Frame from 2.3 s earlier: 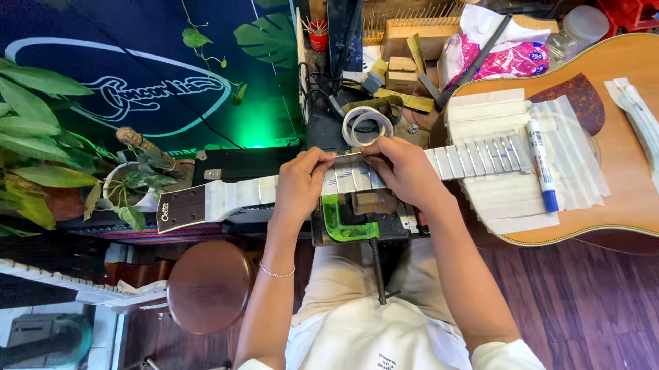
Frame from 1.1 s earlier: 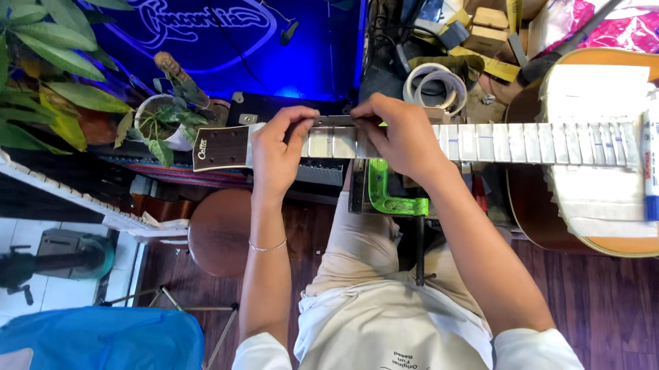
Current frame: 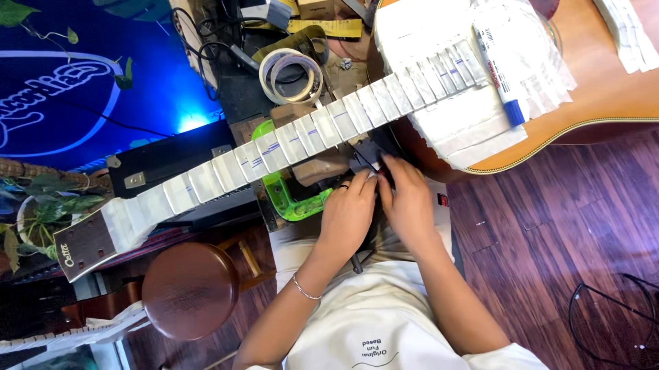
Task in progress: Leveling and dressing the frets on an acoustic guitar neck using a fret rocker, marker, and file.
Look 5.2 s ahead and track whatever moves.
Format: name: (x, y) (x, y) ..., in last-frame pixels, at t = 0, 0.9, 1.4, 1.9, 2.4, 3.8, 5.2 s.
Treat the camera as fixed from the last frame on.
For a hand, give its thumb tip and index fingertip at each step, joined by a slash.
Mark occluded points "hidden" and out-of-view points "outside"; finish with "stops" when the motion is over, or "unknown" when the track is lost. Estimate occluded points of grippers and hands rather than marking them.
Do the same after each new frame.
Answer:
short metal fret rocker: (368, 156) (376, 167) (376, 167) hidden hidden hidden hidden
long metal fret rocker: hidden (371, 178) (349, 192) (318, 210) (165, 175) (168, 169) (176, 184)
left hand: (372, 197)/(375, 177) (375, 196)/(375, 187) (385, 205)/(395, 193) (292, 220)/(282, 207) (137, 182)/(139, 177) (132, 182)/(140, 182) (140, 196)/(147, 198)
right hand: (382, 176)/(384, 157) (390, 195)/(385, 180) (387, 193)/(383, 184) (351, 209)/(357, 180) (199, 161)/(176, 157) (204, 151)/(201, 158) (211, 161)/(207, 170)

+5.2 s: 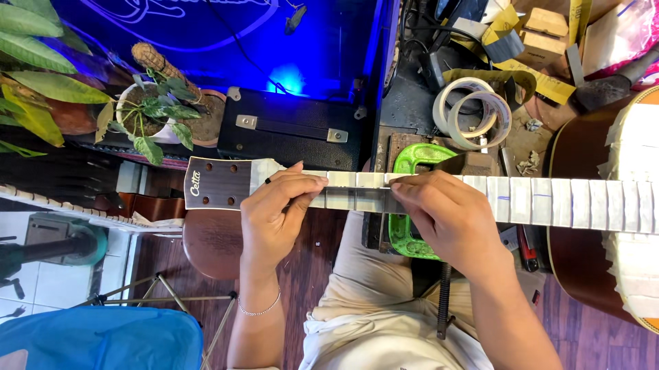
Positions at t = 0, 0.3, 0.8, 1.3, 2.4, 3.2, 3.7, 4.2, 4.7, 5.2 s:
long metal fret rocker: (357, 192) (358, 193) (355, 204) stops
left hand: (317, 185)/(323, 190) (318, 186)/(322, 192) (315, 195)/(321, 200) (316, 199)/(321, 204) (316, 202)/(319, 206) (317, 203)/(321, 209) (316, 202)/(320, 208) (315, 203)/(319, 209) (316, 201)/(321, 206) (315, 198)/(322, 206)
right hand: (402, 187)/(397, 195) (402, 188)/(397, 196) (397, 198)/(394, 210) (399, 203)/(396, 215) (398, 208)/(392, 217) (399, 207)/(396, 218) (398, 209)/(395, 219) (398, 206)/(394, 216) (396, 202)/(391, 214) (393, 200)/(388, 213)

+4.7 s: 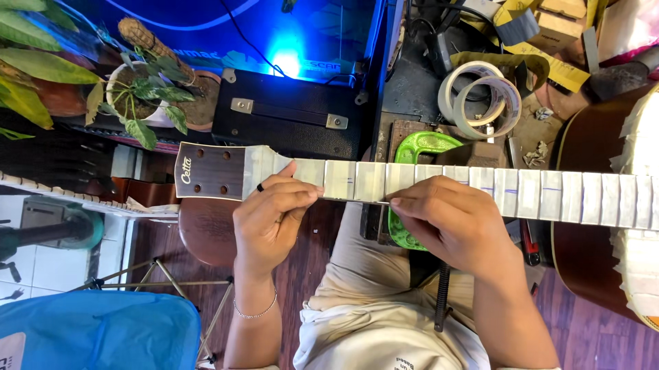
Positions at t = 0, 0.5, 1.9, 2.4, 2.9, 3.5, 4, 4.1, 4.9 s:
long metal fret rocker: (355, 200) (354, 200) (532, 303) outside (539, 311) (365, 284) hidden hidden hidden
white permanent marker: hidden hidden outside outside outside (415, 231) (517, 175) (468, 171) (426, 177)
blue marker cap: hidden hidden outside outside hidden hidden (366, 285) (361, 278) (327, 223)
left hand: (313, 193)/(318, 200) (312, 190)/(320, 199) (500, 274)/(503, 278) outside (561, 266)/(567, 265) (386, 280)/(389, 261) (363, 276)/(369, 302) (354, 251)/(362, 266) (325, 220)/(342, 226)
right hand: (398, 196)/(393, 210) (396, 194)/(389, 208) (548, 282)/(554, 272) outside outside (402, 272)/(408, 249) (455, 181)/(451, 188) (394, 182)/(393, 178) (363, 187)/(366, 190)

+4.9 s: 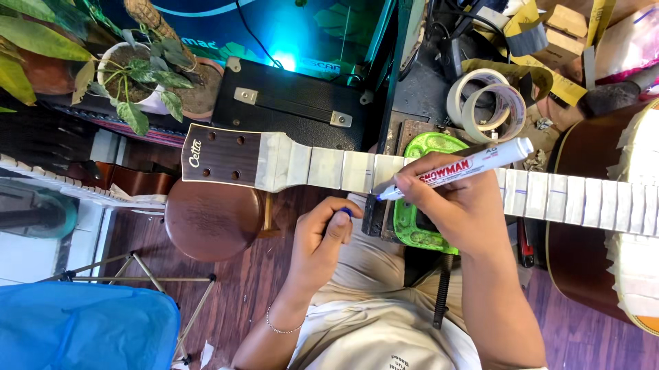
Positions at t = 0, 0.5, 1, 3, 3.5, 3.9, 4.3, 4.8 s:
long metal fret rocker: hidden hidden hidden (439, 295) (368, 234) (394, 189) (379, 188) (378, 187)
white permanent marker: (456, 170) (478, 227) outside outside stops
blue marker cap: (345, 214) (375, 234) (536, 291) outside stops
left hand: (344, 211)/(359, 218) (396, 245)/(389, 229) (577, 315)/(577, 296) (432, 238)/(452, 244) (325, 220)/(342, 203) (366, 181)/(373, 183) (350, 176)/(355, 176) (344, 174)/(352, 178)
right hand: (392, 177)/(394, 180) (404, 228)/(402, 229) (593, 295)/(573, 299) outside (415, 247)/(400, 241) (430, 190)/(425, 186) (418, 188)/(411, 187) (416, 186)/(411, 192)

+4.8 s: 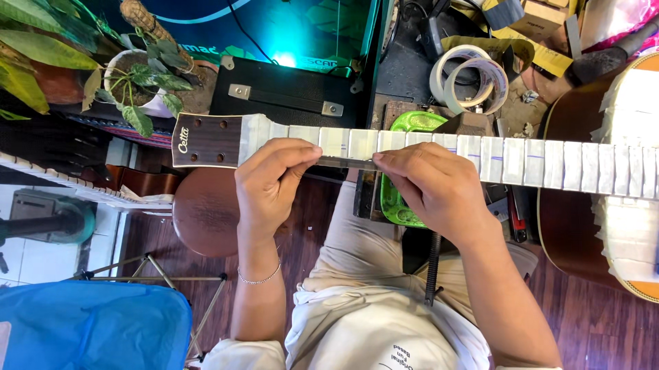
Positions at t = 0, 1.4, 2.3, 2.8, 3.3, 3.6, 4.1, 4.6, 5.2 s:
long metal fret rocker: (346, 162) (386, 130) (384, 129) (383, 129) (383, 129) (383, 130) (384, 139) (382, 136) (381, 147)
left hand: (314, 152)/(321, 155) (347, 123)/(358, 124) (346, 122)/(356, 126) (346, 121)/(356, 126) (347, 122)/(357, 125) (348, 124)/(358, 127) (345, 131)/(353, 135) (344, 129)/(354, 133) (347, 138)/(354, 142)
right hand: (383, 160)/(378, 165) (426, 131)/(420, 126) (425, 129)/(424, 135) (424, 129)/(424, 134) (425, 128)/(424, 134) (424, 129)/(423, 135) (424, 136)/(421, 144) (422, 135)/(418, 141) (423, 143)/(416, 147)

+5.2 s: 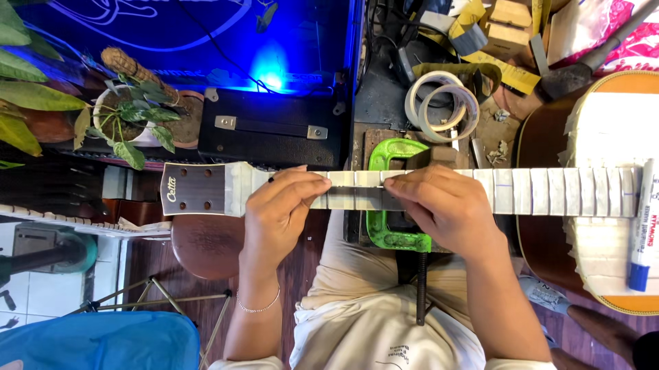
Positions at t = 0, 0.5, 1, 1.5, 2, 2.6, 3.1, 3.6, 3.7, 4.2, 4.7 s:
long metal fret rocker: (356, 192) (356, 193) (356, 195) (358, 194) (357, 199) (356, 201) stops
left hand: (323, 186)/(330, 189) (320, 186)/(331, 189) (320, 189)/(328, 194) (322, 188)/(329, 193) (322, 194)/(331, 199) (323, 197)/(330, 202) (323, 200)/(329, 205) stops
right hand: (396, 184)/(388, 190) (397, 183)/(387, 188) (396, 184)/(387, 191) (397, 183)/(389, 191) (395, 191)/(388, 199) (392, 194)/(387, 201) (392, 195)/(384, 201) (392, 199)/(386, 207) stops

